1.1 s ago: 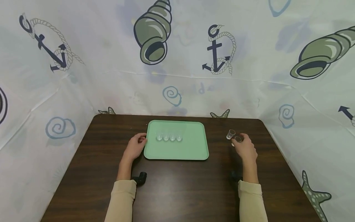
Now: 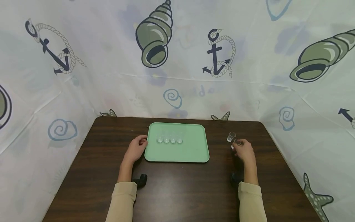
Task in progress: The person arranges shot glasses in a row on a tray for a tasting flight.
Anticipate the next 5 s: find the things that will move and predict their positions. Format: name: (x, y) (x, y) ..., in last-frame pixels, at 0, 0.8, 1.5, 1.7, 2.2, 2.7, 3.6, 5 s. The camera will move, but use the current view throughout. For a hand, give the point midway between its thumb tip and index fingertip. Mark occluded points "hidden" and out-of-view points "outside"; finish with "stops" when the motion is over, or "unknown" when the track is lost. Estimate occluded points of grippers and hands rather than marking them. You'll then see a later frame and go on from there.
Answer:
clear shot glass: (237, 144) (231, 142) (210, 138) (205, 137) (194, 140) (188, 140) stops
right hand: (231, 142) (225, 139) (204, 137) (199, 136) (187, 137) (182, 138) (184, 139) (229, 134)

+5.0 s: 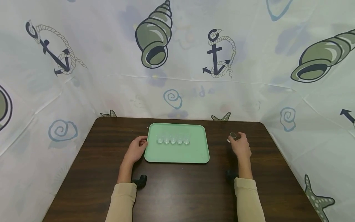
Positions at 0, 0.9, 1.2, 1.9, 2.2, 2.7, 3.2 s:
clear shot glass: (232, 138) (230, 138) (229, 138) (221, 136) (216, 135) (202, 139) (195, 141)
right hand: (229, 135) (225, 137) (225, 137) (217, 135) (211, 135) (197, 136) (189, 138)

